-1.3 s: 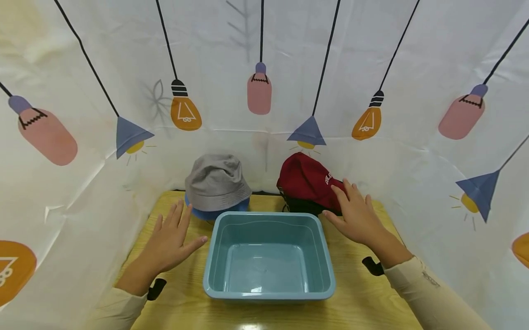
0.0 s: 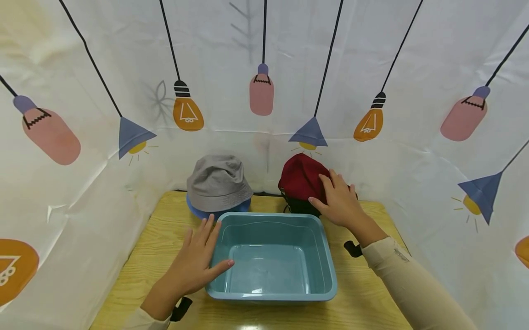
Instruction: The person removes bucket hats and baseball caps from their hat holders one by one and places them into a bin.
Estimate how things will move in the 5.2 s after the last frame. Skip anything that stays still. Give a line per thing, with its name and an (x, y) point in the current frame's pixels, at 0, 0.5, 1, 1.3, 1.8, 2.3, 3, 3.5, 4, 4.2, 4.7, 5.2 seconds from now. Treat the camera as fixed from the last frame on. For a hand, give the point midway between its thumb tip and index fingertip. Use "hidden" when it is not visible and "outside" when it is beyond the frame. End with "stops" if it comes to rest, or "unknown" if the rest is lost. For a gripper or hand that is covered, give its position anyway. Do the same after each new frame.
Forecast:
dark red baseball cap: (310, 181) (310, 181) (310, 181) (310, 181) (310, 179) (310, 177) (309, 173) (309, 169) (307, 171) (304, 172) (297, 179) (292, 191)
left hand: (226, 244) (236, 250) unknown
right hand: (318, 187) (314, 178) (311, 170) (307, 170) (306, 171) (308, 171) (312, 164) (312, 161) (310, 162) (308, 164) (301, 172) (296, 187)

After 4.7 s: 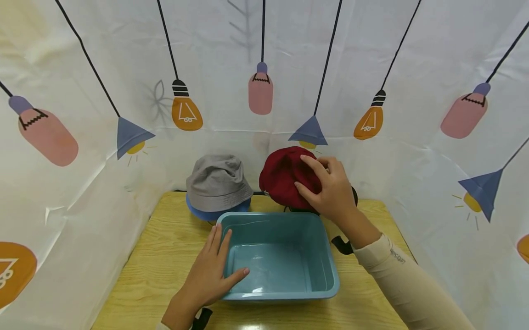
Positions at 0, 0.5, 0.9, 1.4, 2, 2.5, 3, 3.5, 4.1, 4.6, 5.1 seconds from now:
dark red baseball cap: (297, 178) (292, 191) (288, 200) (282, 216) (280, 232) (275, 241) (272, 249) (269, 254) (269, 260) (268, 269) (268, 269)
right hand: (301, 171) (296, 186) (293, 195) (282, 212) (272, 228) (264, 239) (258, 247) (252, 250) (252, 255) (250, 255) (251, 251)

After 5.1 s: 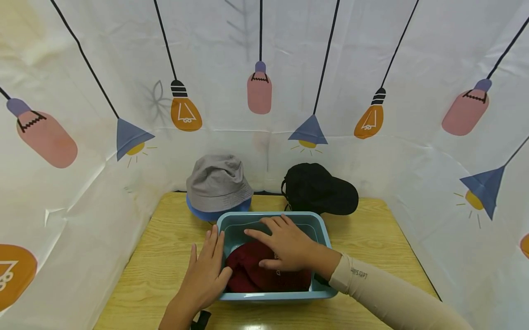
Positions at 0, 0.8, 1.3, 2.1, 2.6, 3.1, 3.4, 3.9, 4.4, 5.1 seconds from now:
right hand: (251, 251) (261, 224) (266, 213) (277, 193) (289, 183) (297, 176) (300, 175) (304, 175) stops

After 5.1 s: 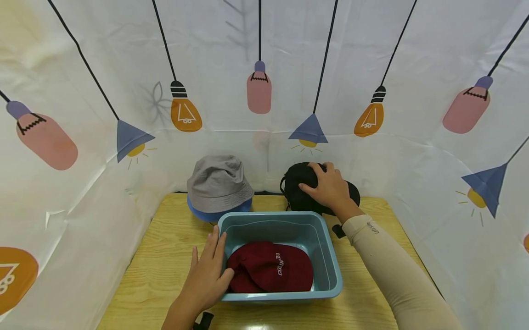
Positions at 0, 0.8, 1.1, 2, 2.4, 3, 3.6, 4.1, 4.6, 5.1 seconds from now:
black baseball cap: (317, 188) (318, 187) (318, 188) (322, 185) (324, 183) (323, 180) (317, 181) (311, 188) (304, 196) (297, 206)
right hand: (306, 175) (308, 174) (308, 174) (315, 166) (318, 163) (318, 160) (313, 161) (309, 169) (301, 176) (293, 186)

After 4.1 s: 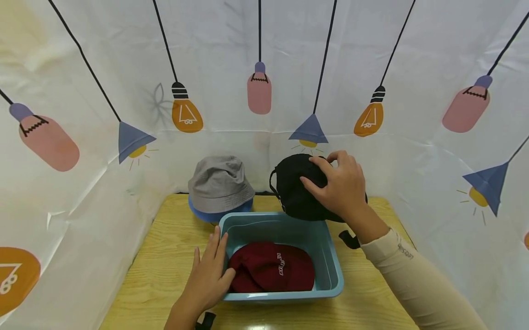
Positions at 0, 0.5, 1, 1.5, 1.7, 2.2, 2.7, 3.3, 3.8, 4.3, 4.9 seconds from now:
black baseball cap: (312, 188) (305, 196) (298, 205) (292, 216) (288, 221) (280, 233) (275, 244) (274, 250) (275, 252) (274, 259) (271, 264)
right hand: (310, 169) (302, 176) (294, 186) (286, 196) (283, 200) (272, 212) (264, 221) (267, 226) (264, 229) (263, 242) (262, 248)

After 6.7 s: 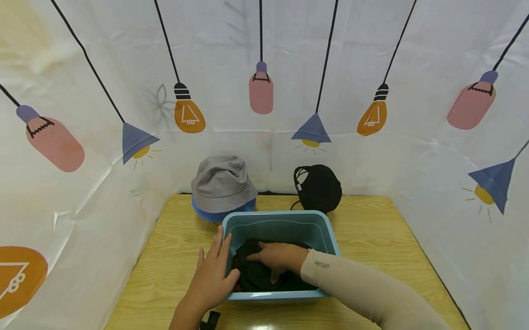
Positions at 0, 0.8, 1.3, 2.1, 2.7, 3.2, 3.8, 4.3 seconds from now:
right hand: (257, 276) (258, 271) (256, 274) (254, 278) (256, 278) (257, 270) (256, 249) (262, 222)

